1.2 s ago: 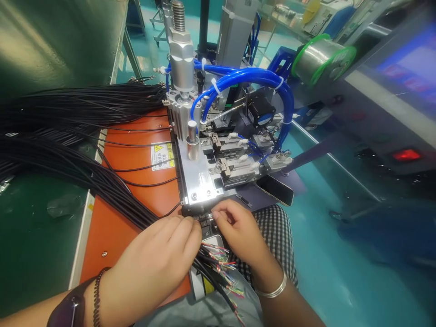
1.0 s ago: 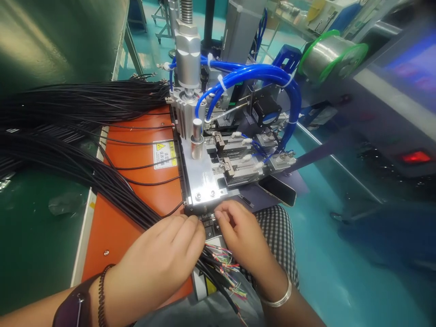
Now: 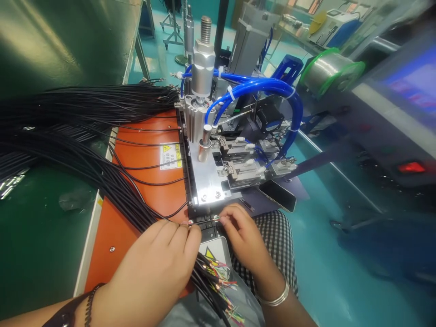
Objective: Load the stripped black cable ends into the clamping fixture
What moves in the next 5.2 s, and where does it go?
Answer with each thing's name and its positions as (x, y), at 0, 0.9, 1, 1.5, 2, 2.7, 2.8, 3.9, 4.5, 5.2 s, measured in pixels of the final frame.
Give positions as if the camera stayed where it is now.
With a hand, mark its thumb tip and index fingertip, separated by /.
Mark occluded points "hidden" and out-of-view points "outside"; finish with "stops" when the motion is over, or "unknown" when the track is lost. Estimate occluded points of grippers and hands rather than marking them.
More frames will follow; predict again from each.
bundle of black cables with stripped ends: (126, 200) (127, 197) (128, 197) (128, 194) (126, 197) (128, 197) (128, 197) (133, 194) stops
single black cable: hidden (208, 237) (210, 236) (212, 237) (204, 235) (207, 230) (207, 231) (210, 217) stops
left hand: (175, 249)/(194, 233) (185, 240)/(202, 225) (186, 240)/(203, 225) (181, 234)/(205, 219) (186, 241)/(193, 248) (185, 240)/(194, 246) (187, 239)/(194, 245) (190, 233)/(215, 222) stops
right hand: (224, 217)/(220, 220) (216, 238)/(215, 240) (216, 240)/(214, 232) (220, 236)/(209, 238) (212, 240)/(208, 238) (216, 227)/(211, 230) (212, 230)/(207, 229) (221, 220)/(223, 222) (222, 214)/(221, 220) (222, 215)/(221, 220)

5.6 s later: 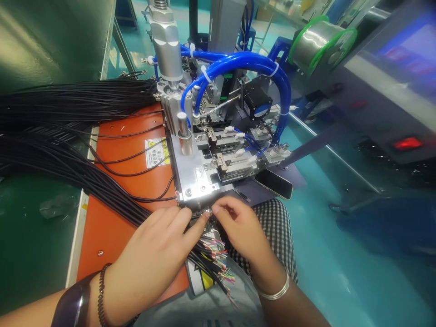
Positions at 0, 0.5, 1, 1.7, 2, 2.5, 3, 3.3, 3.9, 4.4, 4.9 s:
bundle of black cables with stripped ends: (114, 197) (114, 197) (112, 198) (111, 202) (110, 203) (104, 200) (106, 202) (103, 203) (105, 202) (107, 202) (112, 198)
single black cable: (195, 213) (195, 213) (193, 211) (147, 188) stops
single black cable: hidden hidden hidden hidden hidden (195, 235) (199, 232) (196, 229) (196, 227) (196, 224) (194, 215)
left hand: (182, 232)/(206, 214) (179, 232)/(206, 216) (176, 231)/(198, 218) (177, 241)/(192, 225) (174, 245)/(188, 224) (167, 236)/(186, 218) (176, 241)/(195, 230) (181, 240)/(186, 243) (175, 239)/(182, 251) (174, 239)/(187, 242) (180, 231)/(208, 216)
right hand: (214, 207)/(212, 213) (214, 207)/(213, 214) (211, 208)/(207, 205) (210, 208)/(212, 214) (214, 226)/(207, 219) (205, 236)/(196, 236) (203, 229)/(199, 228) (208, 230)/(204, 231) (201, 229)/(193, 235) (202, 222)/(199, 230) (214, 214)/(213, 219)

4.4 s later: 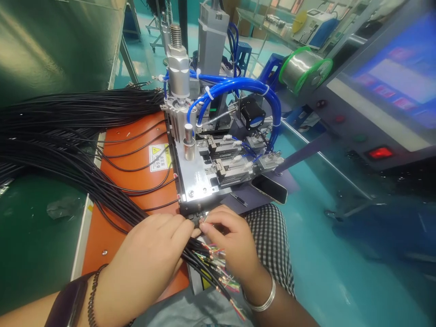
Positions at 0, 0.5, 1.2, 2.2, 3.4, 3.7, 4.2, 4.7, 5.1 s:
single black cable: (197, 224) (195, 217) (196, 216) stops
left hand: (177, 238)/(189, 241) (182, 232)/(208, 218) (181, 231)/(207, 215) (183, 231)/(207, 216) (181, 231)/(206, 215) (184, 232)/(206, 216) (186, 232)/(207, 218) (181, 229)/(207, 214) (178, 235)/(207, 217)
right hand: (202, 223)/(200, 230) (214, 216)/(213, 221) (213, 211)/(212, 213) (214, 210)/(212, 214) (214, 212)/(213, 217) (214, 211)/(212, 217) (215, 212)/(212, 218) (213, 211)/(212, 216) (210, 212)/(212, 217)

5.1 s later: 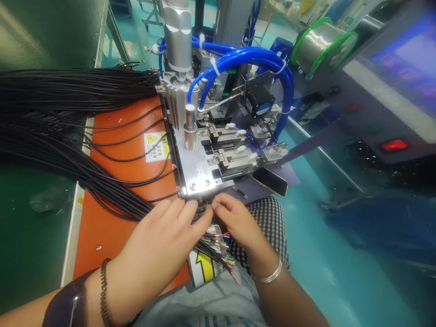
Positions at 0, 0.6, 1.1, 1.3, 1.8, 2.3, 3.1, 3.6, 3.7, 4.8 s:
bundle of black cables with stripped ends: (113, 193) (109, 193) (111, 195) (110, 194) (106, 190) (99, 190) (102, 190) (98, 195) stops
single black cable: (200, 208) (161, 199) (161, 199) (161, 199) (161, 199) (161, 199) (161, 199) (161, 199) (161, 199) hidden
single black cable: hidden hidden hidden hidden hidden (196, 225) (199, 226) (203, 227) (204, 227) (202, 220)
left hand: (177, 229)/(208, 210) (178, 229)/(190, 228) (170, 244)/(188, 224) (167, 240)/(188, 223) (163, 234)/(186, 219) (171, 237)/(190, 220) (177, 228)/(196, 221) (181, 238)/(201, 219) (180, 238)/(205, 216) (183, 235)/(195, 232)
right hand: (211, 204)/(213, 209) (212, 204)/(213, 210) (214, 207)/(211, 213) (217, 208)/(212, 206) (218, 224)/(206, 217) (204, 230)/(197, 226) (208, 231)/(198, 230) (207, 230)/(200, 227) (204, 229)/(199, 229) (212, 210)/(207, 227)

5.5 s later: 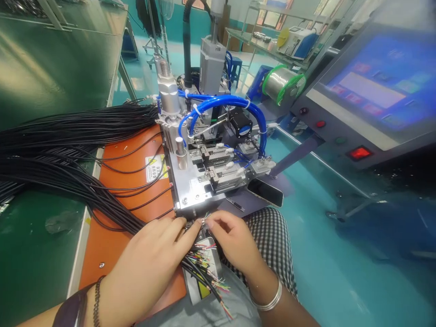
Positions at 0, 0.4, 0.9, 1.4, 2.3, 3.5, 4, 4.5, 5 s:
bundle of black cables with stripped ends: (114, 211) (120, 209) (121, 210) (122, 209) (119, 212) (118, 212) (114, 216) (109, 217) (103, 214)
single black cable: (190, 224) (190, 224) (187, 226) (188, 225) (190, 225) (190, 224) (159, 219) stops
left hand: (175, 240)/(200, 222) (177, 241)/(200, 224) (169, 246)/(197, 227) (170, 244)/(198, 226) (174, 241)/(203, 221) (170, 245)/(195, 225) (166, 258)/(184, 234) (168, 259)/(181, 249) (168, 255)/(179, 251)
right hand: (209, 220)/(205, 227) (209, 221)/(210, 226) (210, 225)/(209, 227) (210, 221)/(207, 214) (209, 218)/(209, 223) (208, 217)/(206, 218) (207, 217)/(208, 217) (214, 221)/(210, 218) (204, 266)/(189, 266)

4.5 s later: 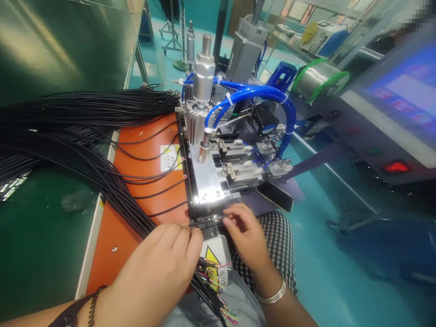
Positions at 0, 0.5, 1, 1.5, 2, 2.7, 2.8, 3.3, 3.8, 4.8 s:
bundle of black cables with stripped ends: (124, 202) (118, 198) (124, 193) (125, 195) (125, 198) (128, 194) (128, 192) (133, 193) (135, 194) (137, 195)
single black cable: hidden (205, 263) (206, 228) (208, 229) (204, 230) (202, 218) (203, 217) stops
left hand: (180, 252)/(192, 243) (179, 247)/(190, 244) (187, 239)/(197, 234) (186, 236)/(198, 236) (178, 239)/(193, 244) (192, 232)/(211, 223) (193, 230)/(212, 221) (190, 231)/(211, 220) (191, 231)/(214, 218) (192, 233)/(215, 219)
right hand: (226, 218)/(222, 215) (218, 264)/(205, 263) (221, 226)/(218, 229) (222, 236)/(214, 235) (215, 234)/(212, 241) (216, 223)/(217, 224) (218, 221)/(219, 224) (220, 219)/(221, 222) (221, 218)/(220, 216) (220, 215)/(220, 217)

